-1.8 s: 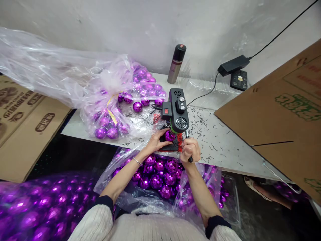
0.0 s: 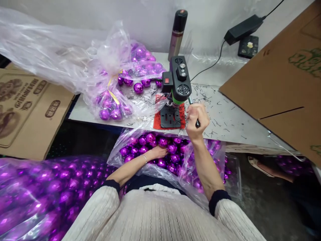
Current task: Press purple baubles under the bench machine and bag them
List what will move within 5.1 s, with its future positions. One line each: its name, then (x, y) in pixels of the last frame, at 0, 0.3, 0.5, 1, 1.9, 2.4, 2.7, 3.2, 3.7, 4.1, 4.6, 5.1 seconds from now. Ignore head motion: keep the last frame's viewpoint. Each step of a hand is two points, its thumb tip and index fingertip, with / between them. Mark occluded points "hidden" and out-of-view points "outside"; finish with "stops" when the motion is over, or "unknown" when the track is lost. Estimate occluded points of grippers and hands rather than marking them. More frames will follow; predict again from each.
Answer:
black press lever handle: (196, 118) (196, 119) (197, 119) (196, 118) (196, 119) (197, 119) (196, 119) (195, 120) (193, 123) (190, 123) (198, 117) (194, 122)
shiny purple bauble: (138, 88) (138, 88) (138, 88) (138, 88) (138, 87) (158, 112) (165, 111) (171, 114) (171, 114) (171, 114) (170, 124) hidden
right hand: (194, 109)/(186, 119) (194, 110)/(186, 119) (193, 109)/(186, 118) (194, 109)/(186, 117) (192, 110)/(186, 120) (192, 110)/(186, 120) (191, 110)/(185, 119) (190, 112)/(185, 119) (189, 117)/(183, 121) (188, 119)/(182, 123) (194, 108)/(187, 118) (191, 113)/(185, 122)

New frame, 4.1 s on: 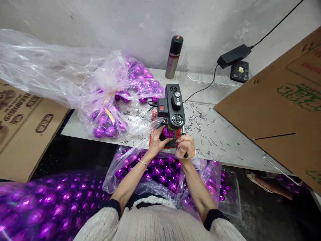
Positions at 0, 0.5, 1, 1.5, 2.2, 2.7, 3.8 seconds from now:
black press lever handle: (185, 150) (193, 148) (189, 151) (190, 150) (192, 149) (192, 150) (187, 150)
shiny purple bauble: (168, 133) (166, 147) hidden hidden hidden hidden hidden
shiny purple bauble: (143, 100) (143, 100) (141, 101) (148, 112) (163, 129) (167, 133) (168, 132)
left hand: (172, 138)/(166, 127) (172, 154)/(166, 138) (149, 98)/(140, 94) (147, 106)/(144, 104) (165, 133)/(160, 125) (170, 138)/(165, 127) (170, 138)/(166, 127)
right hand: (183, 146)/(177, 148) (189, 138)/(182, 147) (186, 141)/(180, 150) (187, 140)/(180, 148) (188, 138)/(181, 147) (186, 140)/(181, 147) (185, 144)/(178, 148)

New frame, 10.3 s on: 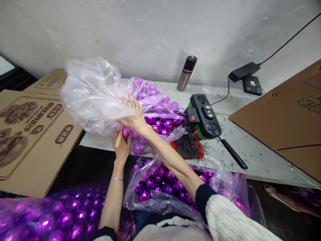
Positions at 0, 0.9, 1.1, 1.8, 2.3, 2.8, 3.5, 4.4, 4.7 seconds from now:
black press lever handle: (234, 155) (234, 155) (234, 155) (234, 155) (234, 155) (234, 155) (234, 155) (222, 163) (219, 162)
shiny purple bauble: hidden hidden hidden (152, 128) (173, 151) (183, 148) (187, 141) stops
left hand: (131, 134)/(121, 127) (150, 145)/(150, 136) (149, 142)/(149, 133) (155, 129)/(149, 120) (178, 158)/(170, 142) (183, 148)/(180, 143) (191, 147)/(184, 136) stops

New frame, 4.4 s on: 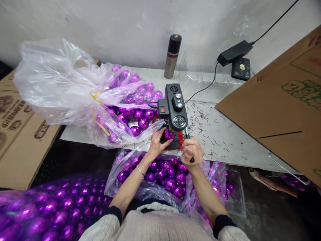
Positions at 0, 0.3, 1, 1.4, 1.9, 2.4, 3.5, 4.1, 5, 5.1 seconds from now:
black press lever handle: (191, 155) (190, 154) (195, 152) (195, 152) (196, 153) (199, 151) (198, 154) (190, 154) (195, 154) (195, 154)
shiny purple bauble: (143, 124) (143, 124) (143, 124) (143, 124) (142, 121) (158, 134) (170, 133) (170, 134) (165, 152) hidden
left hand: (172, 140)/(167, 127) (172, 140)/(167, 128) (172, 138)/(166, 127) (160, 155)/(153, 138) (148, 124)/(143, 114) (155, 131)/(158, 125) (172, 140)/(167, 127) (172, 140)/(167, 128) (166, 159)/(160, 139) (153, 145)/(149, 131)
right hand: (187, 150)/(182, 153) (188, 151)/(181, 152) (191, 145)/(184, 151) (192, 144)/(184, 151) (192, 144)/(184, 152) (194, 140)/(187, 151) (192, 144)/(186, 151) (189, 150)/(181, 152) (194, 144)/(185, 152) (192, 145)/(184, 152)

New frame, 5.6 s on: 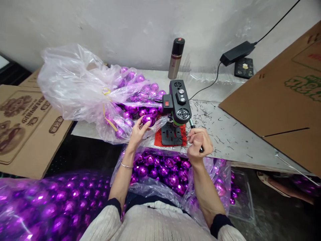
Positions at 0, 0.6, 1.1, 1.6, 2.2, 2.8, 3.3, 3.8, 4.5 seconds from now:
black press lever handle: (199, 145) (204, 142) (203, 142) (194, 146) (190, 147) (198, 145) (197, 145) (199, 144) (205, 141)
shiny purple bauble: (148, 120) (168, 130) (172, 130) (173, 131) (173, 131) hidden hidden hidden hidden
shiny purple bauble: hidden hidden hidden hidden hidden hidden (144, 117) (143, 117) (169, 129)
left hand: (150, 123)/(149, 117) (171, 135)/(167, 124) (176, 134)/(171, 123) (176, 136)/(172, 125) (176, 135)/(171, 125) (156, 126)/(152, 118) (148, 116)/(146, 116) (148, 118)/(145, 112) (174, 134)/(167, 124)
right hand: (196, 134)/(189, 144) (200, 129)/(191, 141) (197, 131)/(191, 142) (192, 142)/(185, 147) (189, 143)/(183, 146) (196, 135)/(187, 145) (194, 135)/(187, 145) (195, 135)/(188, 144) (200, 128)/(191, 138)

